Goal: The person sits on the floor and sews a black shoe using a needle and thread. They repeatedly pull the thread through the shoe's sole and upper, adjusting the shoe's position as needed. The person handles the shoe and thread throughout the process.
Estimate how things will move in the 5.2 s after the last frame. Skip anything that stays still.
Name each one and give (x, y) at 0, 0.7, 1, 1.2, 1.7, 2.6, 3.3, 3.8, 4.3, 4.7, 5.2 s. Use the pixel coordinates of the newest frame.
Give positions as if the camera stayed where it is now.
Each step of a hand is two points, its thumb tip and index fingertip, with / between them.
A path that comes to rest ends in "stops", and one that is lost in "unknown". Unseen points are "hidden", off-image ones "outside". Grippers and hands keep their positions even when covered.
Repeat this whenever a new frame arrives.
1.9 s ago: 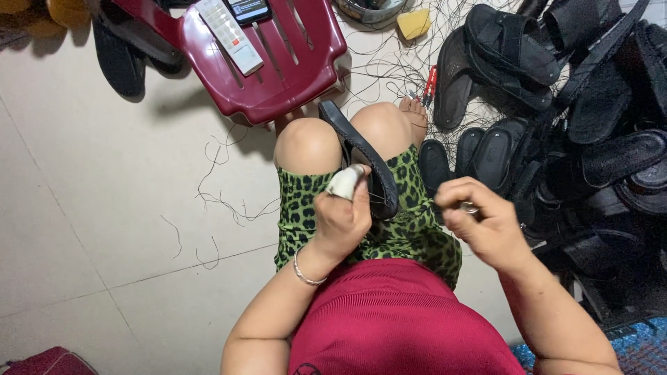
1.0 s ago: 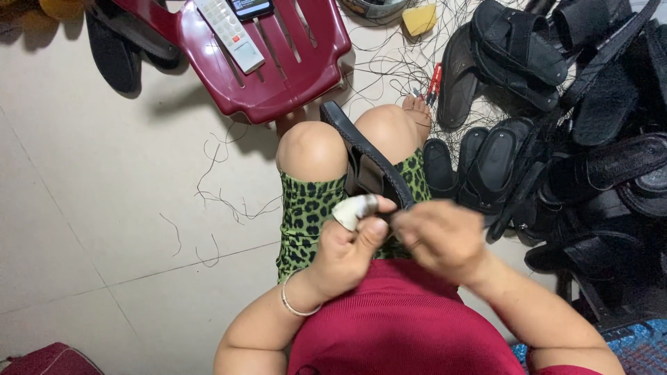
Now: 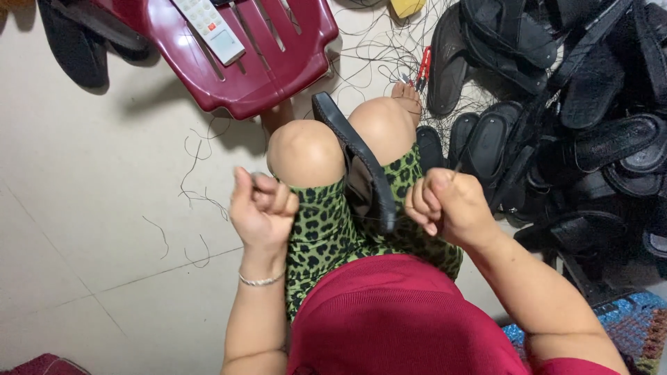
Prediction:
sewing awl needle: (454, 175) (430, 199) (422, 207) (420, 207) (438, 201) (411, 206) (466, 204) hidden hidden hidden hidden
black sewing thread: (360, 217) (262, 191) (366, 212) (387, 212) (388, 212) (390, 214) (404, 205) (389, 222) (370, 206) (387, 217) (416, 235)
left hand: (237, 171)/(269, 185) (206, 174)/(216, 188) (315, 185)/(289, 162) (399, 229)/(370, 170) (411, 219)/(389, 165) (381, 213)/(384, 203) (373, 197)/(374, 170) (392, 239)/(391, 220) (256, 191)/(262, 177) (258, 199)/(245, 189) (405, 267)/(378, 214)
right hand: (441, 177)/(438, 218) (463, 215)/(441, 178) (451, 223)/(423, 199) (450, 223)/(421, 201) (455, 216)/(426, 199) (422, 215)/(420, 196) (462, 210)/(452, 209) (416, 237)/(395, 224) (616, 120)/(613, 116) (505, 148)/(502, 134) (435, 237)/(428, 238)

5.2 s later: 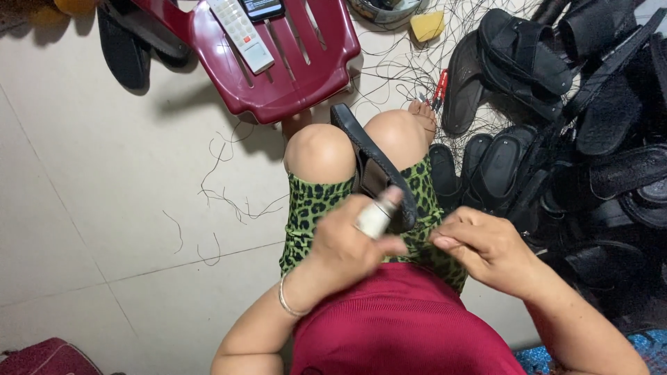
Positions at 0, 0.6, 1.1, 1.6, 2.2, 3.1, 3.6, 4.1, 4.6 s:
sewing awl needle: hidden hidden hidden hidden (426, 236) (449, 232) (406, 229) (413, 234) (448, 239)
black sewing thread: (419, 235) (421, 207) (363, 230) (343, 234) (398, 238) hidden hidden (396, 234) hidden
left hand: (406, 264)/(384, 213) (390, 208)/(356, 212) (339, 233)/(341, 252) (289, 221)/(297, 239) (405, 258)/(383, 196) (424, 248)/(403, 191) (416, 247)/(406, 191) (405, 270)/(405, 254) (401, 237)/(405, 218)
right hand: (438, 239)/(431, 241) (458, 159)/(457, 195) (380, 181)/(385, 160) (399, 202)/(397, 187) (447, 255)/(425, 230) (468, 257)/(429, 227) (424, 235)/(424, 232) (423, 237)/(433, 235) (465, 258)/(437, 232)

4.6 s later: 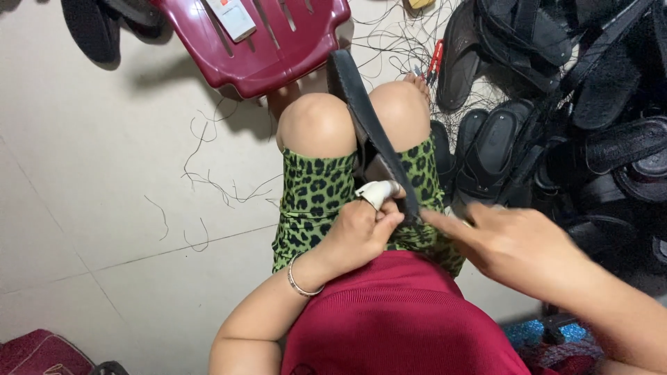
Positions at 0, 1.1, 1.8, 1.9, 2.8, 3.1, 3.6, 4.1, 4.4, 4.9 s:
sewing awl needle: (448, 217) (473, 205) (459, 220) (461, 240) (554, 161) (479, 195) (485, 210) (491, 228) (483, 231) (467, 223)
black sewing thread: hidden (432, 202) (422, 220) (423, 233) (380, 207) (399, 213) (383, 213) (354, 203) (430, 223) (411, 215)
left hand: (399, 215)/(402, 195) (419, 206)/(416, 173) (394, 201)/(392, 185) (393, 204)/(389, 189) (351, 204)/(344, 188) (389, 219)/(384, 212) (335, 199)/(343, 210) (211, 174)/(200, 177) (393, 258)/(373, 262) (381, 203)/(354, 214)
right hand: (466, 235)/(436, 209) (444, 205)/(438, 211) (437, 223)/(437, 234) (435, 244)/(435, 253) (533, 145)/(538, 129) (451, 181)/(447, 166) (427, 226)/(412, 217) (454, 222)/(439, 231) (453, 224)/(439, 233) (461, 182)/(446, 217)

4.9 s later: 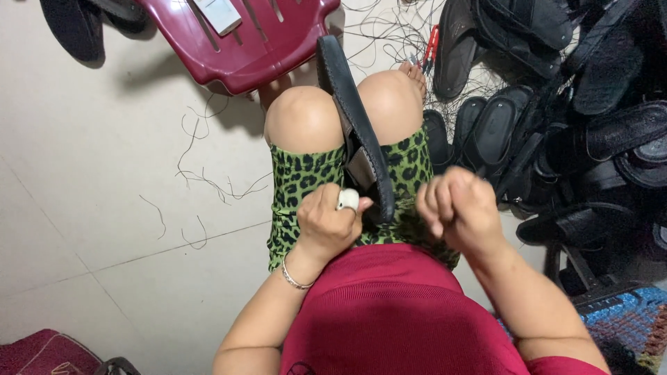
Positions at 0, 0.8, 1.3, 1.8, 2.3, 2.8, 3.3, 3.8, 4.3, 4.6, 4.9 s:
sewing awl needle: (462, 220) (439, 209) (420, 205) (397, 203) (409, 203) (425, 203) (441, 203) (458, 203) hidden hidden hidden
black sewing thread: (404, 214) (358, 202) (389, 208) (383, 207) (377, 205) (393, 206) (390, 208) (415, 209) (390, 227) (381, 223) (378, 198)
left hand: (374, 202)/(348, 214) (226, 170)/(209, 163) (405, 224)/(383, 167) (406, 218)/(383, 160) (387, 248)/(393, 230) (382, 200)/(382, 190) (374, 203)/(376, 180) (391, 208)/(383, 199) (372, 209)/(366, 217) (384, 227)/(375, 239) (300, 189)/(288, 201)
right hand: (454, 179)/(440, 215) (446, 218)/(424, 186) (449, 222)/(417, 201) (419, 205)/(413, 199) (417, 210)/(409, 194) (517, 243)/(493, 203) (407, 210)/(409, 206) (435, 204)/(432, 214) (422, 226)/(418, 240) (391, 225)/(383, 218) (492, 155)/(487, 169)

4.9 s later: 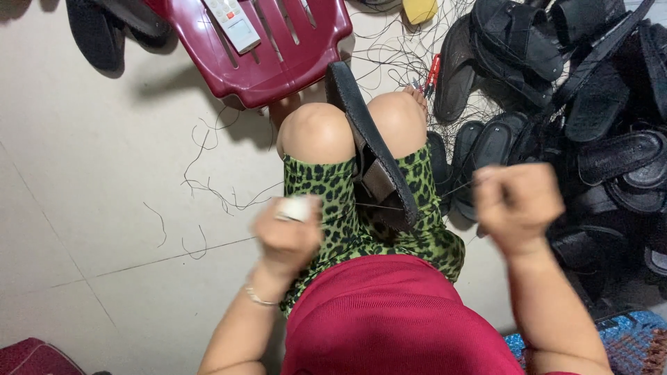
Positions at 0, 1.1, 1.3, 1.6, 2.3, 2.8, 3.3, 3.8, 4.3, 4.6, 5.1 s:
black sandal: (373, 146) (366, 144) (366, 141) (371, 148) (370, 141) (369, 136) (365, 135) (365, 132) (368, 136) (372, 141) (374, 146)
sewing awl needle: hidden (447, 207) (448, 190) (454, 212) (427, 213) (425, 212) (436, 211) (401, 213) (407, 211) (412, 211) (465, 210)
black sewing thread: (386, 206) (397, 220) (404, 205) (400, 209) (391, 218) (395, 213) (388, 211) (380, 210) (372, 207) (397, 213) (428, 208)
left hand: (311, 193)/(300, 205) (386, 214)/(351, 227) (385, 206)/(357, 212) (372, 235)/(357, 237) (409, 232)/(384, 177) (415, 230)/(389, 173) (414, 227)/(390, 173) (409, 227)/(387, 170) (402, 258)/(407, 233) (391, 226)/(393, 205) (397, 213)/(390, 191)
right hand: (494, 172)/(489, 185) (428, 202)/(419, 232) (431, 182)/(425, 215) (417, 223)/(413, 198) (452, 229)/(417, 208) (452, 225)/(422, 206) (461, 232)/(420, 208) (415, 218)/(410, 207) (420, 214)/(407, 196) (416, 217)/(409, 203) (483, 227)/(460, 187)

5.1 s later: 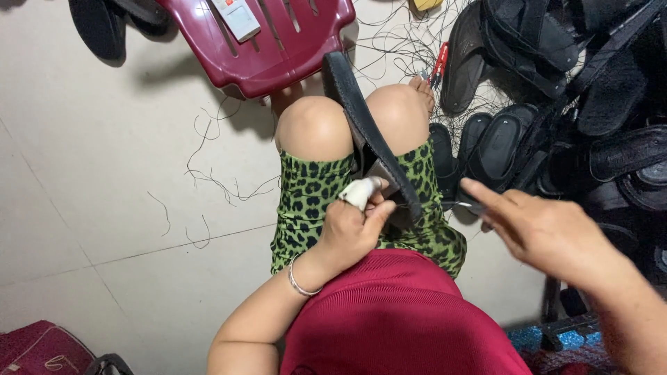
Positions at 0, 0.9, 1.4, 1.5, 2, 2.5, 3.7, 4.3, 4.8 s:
black sandal: (373, 140) (366, 147) (365, 145) (364, 144) (370, 144) (362, 155) (370, 164) (360, 161) (366, 166)
sewing awl needle: (467, 206) hidden hidden hidden hidden hidden (409, 239) (369, 236) (391, 231)
black sewing thread: (427, 204) (401, 215) (405, 205) (406, 203) (422, 217) (356, 226) hidden hidden (341, 236)
left hand: (395, 209)/(389, 187) (407, 243)/(390, 189) (393, 224)/(398, 213) (393, 223)/(395, 214) (412, 241)/(404, 204) (324, 239)/(328, 239) (377, 249)/(349, 266) (371, 249)/(346, 263) (330, 247)/(330, 238)
right hand: (484, 224)/(462, 183) (415, 211)/(412, 221) (420, 201)/(413, 206) (421, 199)/(414, 205) (431, 219)/(430, 225) (661, 243)/(658, 243) (402, 255)/(375, 243) (379, 244)/(367, 242) (397, 239)/(394, 213)

